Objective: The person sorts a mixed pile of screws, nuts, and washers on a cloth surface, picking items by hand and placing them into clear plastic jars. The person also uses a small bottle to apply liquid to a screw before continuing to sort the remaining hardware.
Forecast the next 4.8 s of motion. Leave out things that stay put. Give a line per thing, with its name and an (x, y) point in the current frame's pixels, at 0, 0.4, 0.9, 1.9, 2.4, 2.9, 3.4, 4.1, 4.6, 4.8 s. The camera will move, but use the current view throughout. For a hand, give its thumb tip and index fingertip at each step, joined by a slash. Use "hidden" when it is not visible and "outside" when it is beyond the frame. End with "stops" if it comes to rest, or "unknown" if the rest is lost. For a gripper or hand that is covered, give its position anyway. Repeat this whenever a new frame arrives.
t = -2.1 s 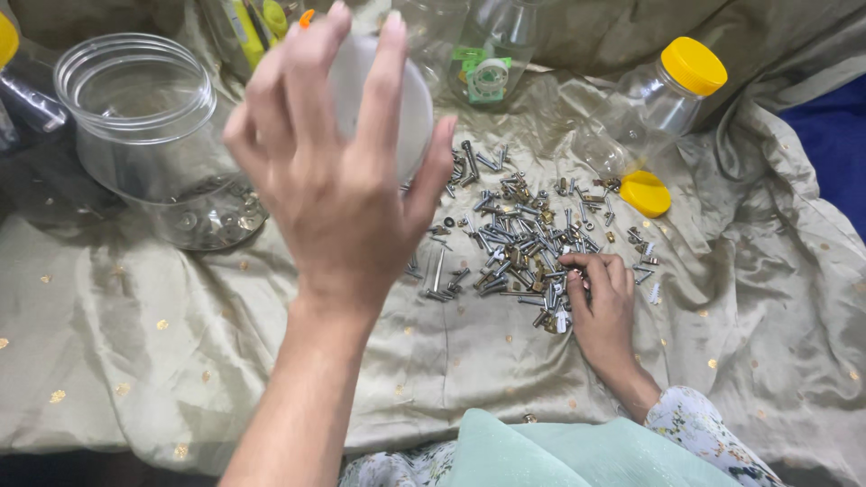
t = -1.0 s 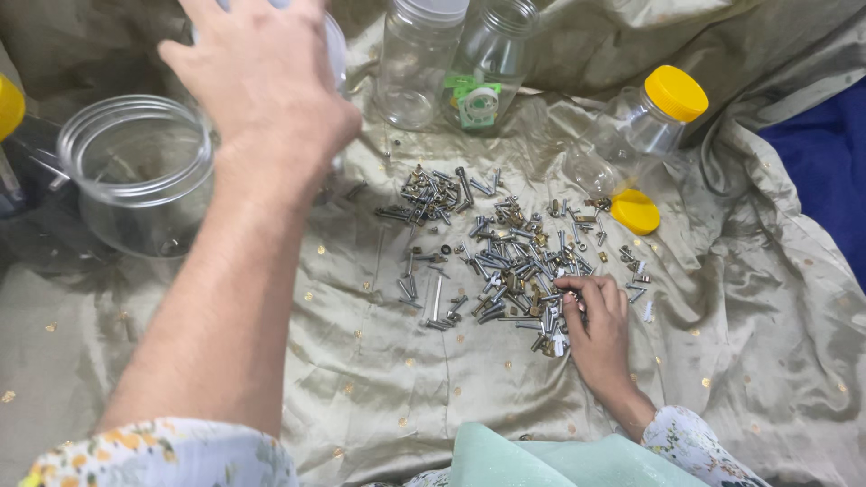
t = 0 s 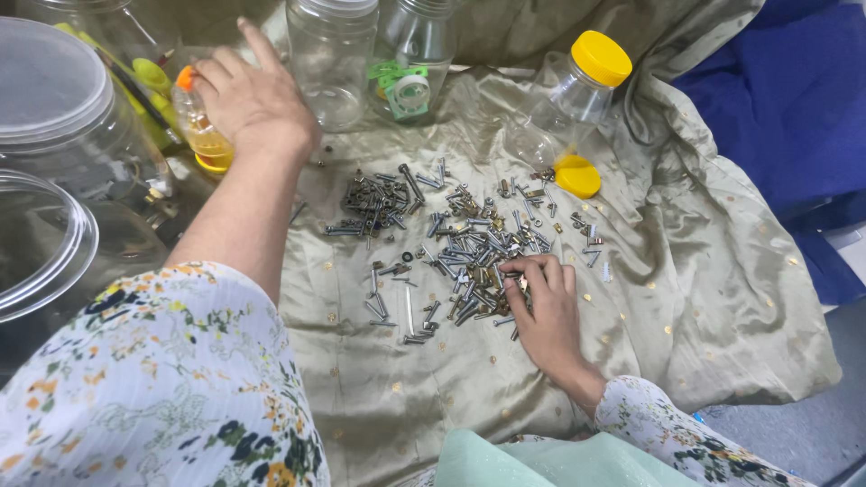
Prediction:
yellow bottle-shaped bit holder base: (211, 149) (211, 149) (278, 190) (437, 287) (467, 289) (458, 285) (382, 274) (363, 327) stops
clear conical cap with orange tip: (193, 106) (193, 106) (257, 158) (414, 288) (446, 277) (347, 252) (354, 301) (334, 388) (339, 406) (342, 407)
small metal hex key: hidden hidden hidden hidden hidden hidden hidden (434, 332) (428, 319) (427, 290)
left hand: (298, 116)/(238, 22) (277, 146)/(259, 102) (249, 151)/(231, 120) (446, 286)/(416, 230) (479, 263)/(433, 222) (374, 214)/(344, 228) (403, 291)/(371, 243) (385, 340)/(356, 291) (376, 350)/(346, 295) (373, 355)/(345, 299)
right hand: (507, 281)/(504, 268) (506, 280)/(505, 268) (517, 278)/(512, 272) (427, 299)/(439, 241) (448, 287)/(476, 243) (426, 295)/(455, 250) (402, 307)/(393, 244) (445, 329)/(445, 315) (449, 330)/(454, 319) (440, 304)/(445, 293)

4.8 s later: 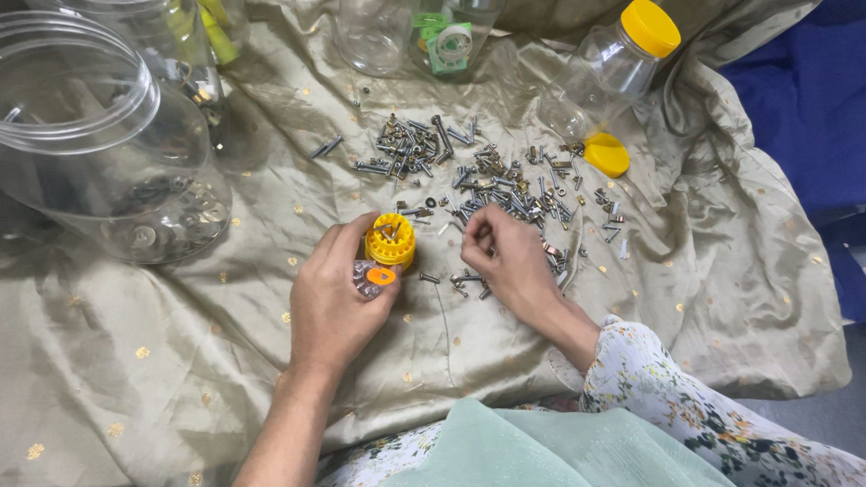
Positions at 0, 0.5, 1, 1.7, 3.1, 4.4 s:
yellow bottle-shaped bit holder base: (390, 242) (390, 243) (386, 244) (390, 239) hidden (482, 210)
clear conical cap with orange tip: (372, 279) (373, 280) (372, 279) (368, 279) (403, 237) (418, 157)
small metal hex key: (451, 227) (408, 218) (388, 224) (396, 235) hidden hidden
left hand: (393, 274)/(374, 214) (394, 275)/(375, 215) (393, 272)/(377, 215) (388, 276)/(370, 218) (431, 247)/(410, 212) (477, 155)/(465, 179)
right hand: (461, 242)/(467, 233) (413, 213)/(407, 206) (404, 237)/(397, 201) (392, 269)/(415, 195) (403, 281)/(409, 233) (516, 172)/(480, 188)

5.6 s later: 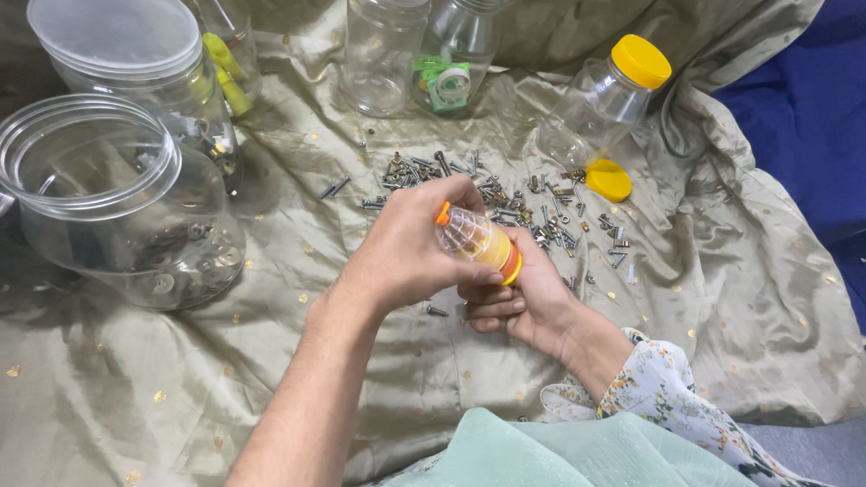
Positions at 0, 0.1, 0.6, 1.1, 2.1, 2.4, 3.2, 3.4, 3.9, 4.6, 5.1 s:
yellow bottle-shaped bit holder base: (498, 257) (494, 262) (383, 109) (314, 80) (305, 118) stops
clear conical cap with orange tip: (463, 231) (461, 236) (359, 84) (338, 83) (303, 82) stops
pile of screws, nuts and washers: (521, 216) (521, 216) (521, 216) (521, 216) (489, 233) (499, 236) stops
left hand: (493, 276)/(471, 218) (486, 281)/(473, 217) (368, 105)/(357, 58) (323, 118)/(325, 64) (428, 192)/(420, 156) (434, 209)/(422, 160) (427, 211)/(418, 169) (425, 211)/(417, 170) (423, 212)/(416, 171) (400, 192)/(388, 165) (390, 206)/(401, 189)
right hand: (498, 226)/(504, 277) (495, 230)/(497, 281) (480, 251)/(487, 229) (476, 255)/(476, 237) (513, 191)/(514, 178) (599, 186)/(589, 176) (597, 235)/(597, 219) (603, 260)/(613, 239) (551, 227)/(554, 201) (614, 250)/(609, 231) (611, 242)/(607, 232)

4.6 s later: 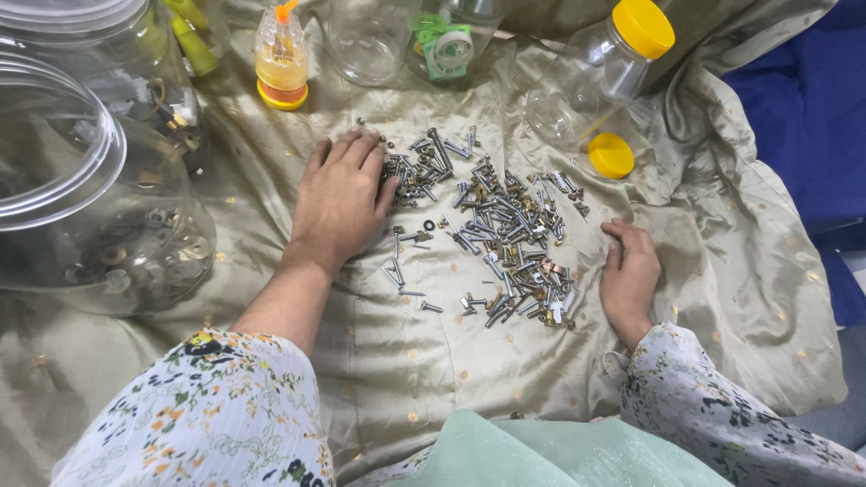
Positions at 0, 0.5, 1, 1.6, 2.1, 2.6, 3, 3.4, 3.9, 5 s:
beige satin cloth: (436, 331) (436, 331) (436, 331) (440, 343) (459, 354) (460, 357) (458, 346) (461, 340) (463, 346) (478, 340)
left hand: (395, 178)/(382, 146) (384, 194)/(397, 176) (381, 201)/(394, 182) (506, 293)/(524, 261) (489, 279)/(498, 251) (493, 285)/(503, 264) (475, 293)/(489, 269) (478, 290)/(493, 264) (478, 289)/(494, 264) (486, 282)/(486, 264)
right hand: (613, 245)/(609, 225) (610, 236)/(608, 226) (642, 228)/(639, 216) (620, 261)/(616, 249) (590, 250)/(588, 236) (640, 249)/(634, 231) (608, 248)/(632, 227) (614, 248)/(637, 235) (640, 208)/(635, 201) (569, 191)/(561, 177)

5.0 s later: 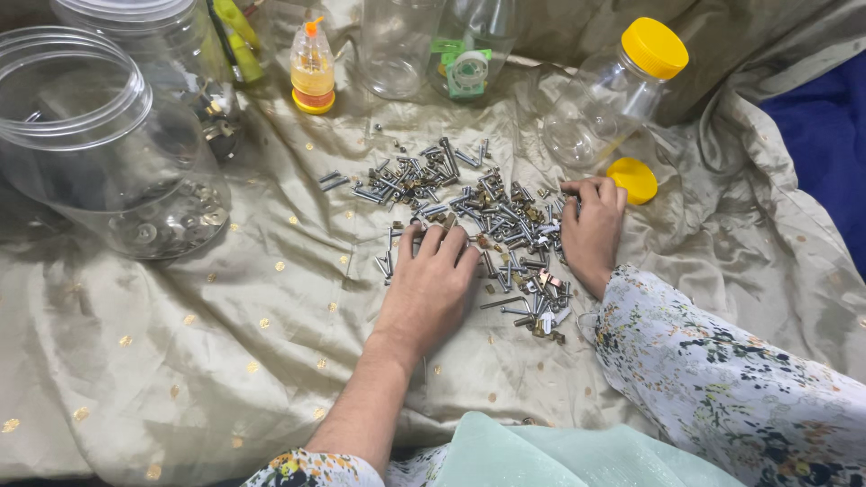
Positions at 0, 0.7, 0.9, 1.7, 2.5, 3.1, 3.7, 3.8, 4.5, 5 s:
beige satin cloth: (453, 345) (453, 345) (453, 345) (456, 335) (440, 292) (463, 344) (461, 334) (461, 334) (461, 334) (447, 339)
pile of screws, nuts and washers: (490, 219) (494, 217) (490, 215) (489, 217) (466, 222) (454, 217) (460, 220) (460, 219) (469, 220) (456, 217)
left hand: (466, 274)/(468, 257) (446, 256)/(445, 237) (443, 255)/(444, 235) (419, 248)/(425, 216) (593, 232)/(610, 198) (535, 230)/(527, 184) (514, 220)/(498, 178) (515, 220)/(499, 179) (499, 191)/(494, 158) (332, 231)/(310, 192)
right hand: (572, 202)/(565, 188) (563, 204)/(557, 191) (556, 204)/(550, 194) (637, 239)/(644, 223) (673, 205)/(672, 191) (589, 174)/(597, 176) (575, 179)/(579, 178) (578, 187)/(578, 179) (561, 213)/(548, 193) (597, 253)/(605, 226)

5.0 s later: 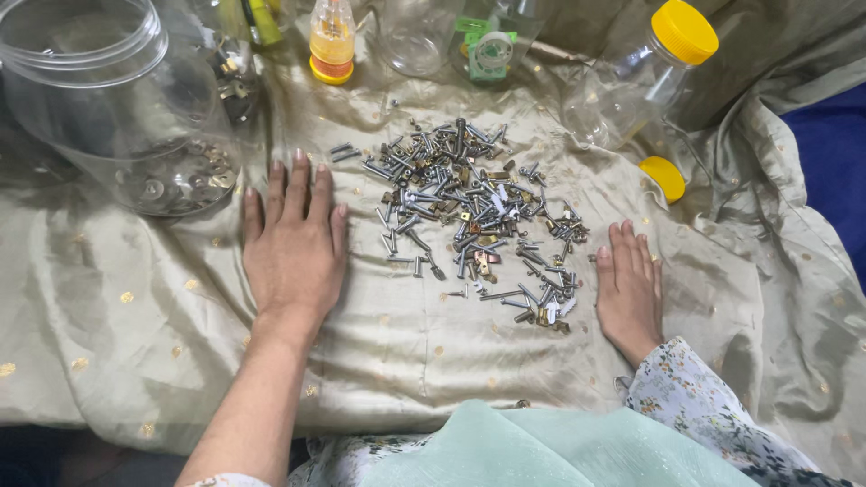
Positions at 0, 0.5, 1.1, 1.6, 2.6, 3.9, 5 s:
left hand: (342, 206)/(322, 165) (337, 211)/(318, 163) (339, 205)/(320, 162) (431, 159)/(399, 110) (412, 236)/(414, 212) (467, 283)/(474, 243) (474, 283)/(477, 245)
right hand: (604, 253)/(615, 226) (548, 130)/(550, 112) (527, 105)/(534, 90) (486, 190)/(473, 158) (476, 267)/(472, 244) (486, 269)/(484, 255) (479, 282)/(479, 250)

